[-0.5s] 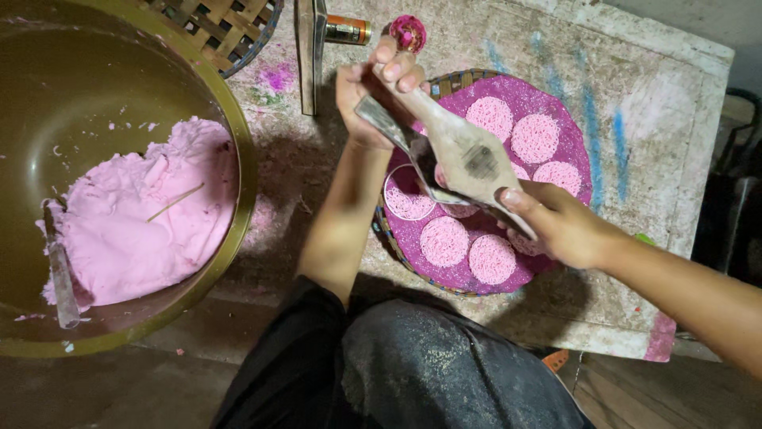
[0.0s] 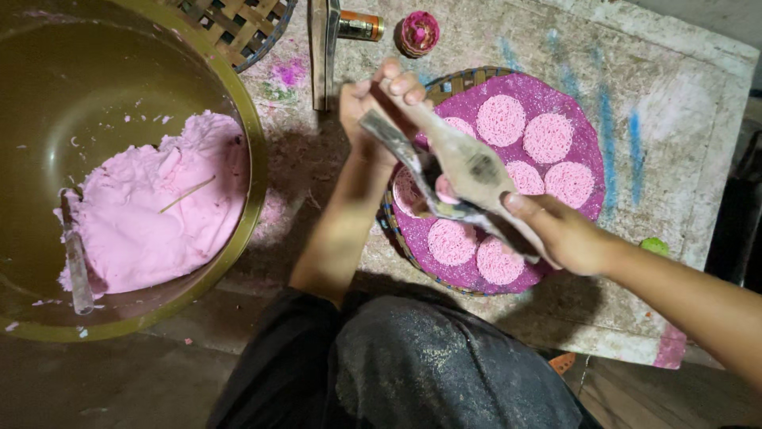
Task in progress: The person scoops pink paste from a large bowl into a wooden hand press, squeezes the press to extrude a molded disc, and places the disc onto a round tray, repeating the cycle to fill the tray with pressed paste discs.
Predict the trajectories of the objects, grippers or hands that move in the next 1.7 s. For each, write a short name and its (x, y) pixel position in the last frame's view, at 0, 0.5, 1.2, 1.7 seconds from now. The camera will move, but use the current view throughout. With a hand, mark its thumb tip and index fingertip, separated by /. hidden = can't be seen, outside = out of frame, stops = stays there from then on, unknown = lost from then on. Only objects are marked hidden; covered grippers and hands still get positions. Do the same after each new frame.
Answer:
wooden hand press: (467, 174) (462, 158) (691, 272) (594, 289)
thin white ring mold: (417, 192) (417, 192) (417, 193) (323, 208)
left hand: (365, 79)/(388, 76) (364, 57)/(391, 58) (417, 226)/(405, 154) (344, 219)/(300, 170)
right hand: (507, 198)/(497, 233) (502, 187)/(489, 196) (670, 331)/(652, 275) (568, 314)/(615, 336)

